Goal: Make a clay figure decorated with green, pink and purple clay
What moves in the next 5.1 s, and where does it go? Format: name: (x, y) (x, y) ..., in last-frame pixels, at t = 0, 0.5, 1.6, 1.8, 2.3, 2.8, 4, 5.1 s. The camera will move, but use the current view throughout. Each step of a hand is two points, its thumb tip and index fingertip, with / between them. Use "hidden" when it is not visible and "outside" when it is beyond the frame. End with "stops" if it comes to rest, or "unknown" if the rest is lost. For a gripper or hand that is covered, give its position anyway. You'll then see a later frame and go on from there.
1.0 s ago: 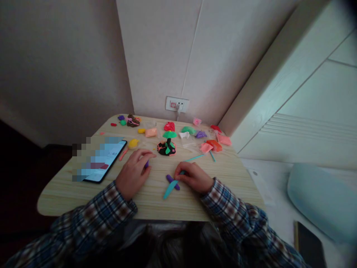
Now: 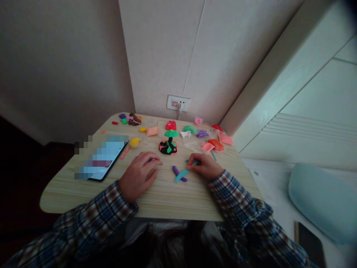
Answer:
purple clay strip: (178, 175) (173, 181) (172, 182) (176, 177) (176, 177) (174, 179) (179, 177) (182, 177)
teal plastic clay knife: (185, 172) (174, 176) (172, 180) (175, 171) (176, 168) (170, 174) (180, 171) (173, 170)
right hand: (183, 172)/(185, 171) (179, 168)/(181, 169) (176, 173)/(178, 172) (176, 165)/(178, 166) (175, 166)/(178, 166) (175, 169)/(177, 168) (179, 169)/(181, 169) (177, 163)/(179, 163)

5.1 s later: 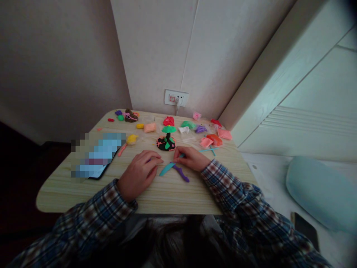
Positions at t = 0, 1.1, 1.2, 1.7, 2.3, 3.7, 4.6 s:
purple clay strip: (181, 173) (167, 180) (167, 181) (173, 156) (173, 159) stops
teal plastic clay knife: (171, 166) (187, 153) (187, 153) (195, 147) stops
left hand: (157, 167)/(165, 163) (162, 173)/(176, 176) (163, 175)/(174, 178) (170, 159)/(172, 156) (175, 164)/(173, 160) stops
right hand: (175, 159)/(177, 159) (192, 150)/(191, 150) (193, 150)/(190, 149) (189, 150)/(180, 149) (177, 162)/(177, 158) (179, 163)/(179, 162) (177, 163)/(177, 162)

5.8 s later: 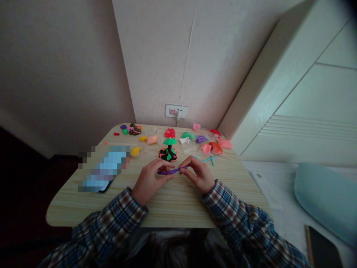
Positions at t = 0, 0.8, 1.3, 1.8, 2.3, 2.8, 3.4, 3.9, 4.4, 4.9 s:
purple clay strip: (173, 171) (174, 174) (172, 176) (173, 176) (174, 172) (170, 171) (176, 186) (178, 171) (171, 173) (175, 172)
left hand: (175, 174)/(174, 169) (176, 177)/(176, 172) (177, 176)/(178, 176) (176, 175)/(177, 177) (175, 176)/(175, 173) (172, 170)/(172, 168) (181, 185)/(174, 184) (175, 174)/(173, 172) stops
right hand: (180, 171)/(181, 170) (177, 174)/(178, 173) (179, 173)/(180, 174) (179, 175)/(177, 171) (179, 174)/(179, 169) (178, 175)/(178, 173) (176, 179)/(176, 177) (177, 177)/(178, 171) (176, 176)/(177, 172) (178, 174)/(178, 172)

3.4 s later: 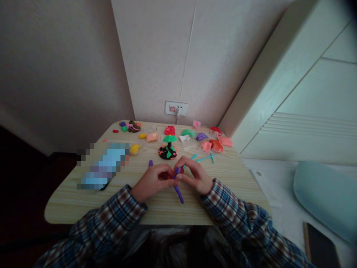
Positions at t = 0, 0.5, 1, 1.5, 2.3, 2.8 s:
purple clay strip: (176, 184) (177, 169) (171, 170) (175, 169) (176, 169) (175, 160)
left hand: (180, 183)/(173, 182) (174, 171)/(173, 169) (173, 171)/(173, 169) (175, 171)/(175, 170) (177, 171)/(177, 170) (179, 161)/(178, 160)
right hand: (176, 176)/(176, 174) (177, 174)/(178, 168) (176, 174)/(177, 169) (178, 172)/(178, 170) (178, 171)/(178, 170) (180, 162)/(181, 158)

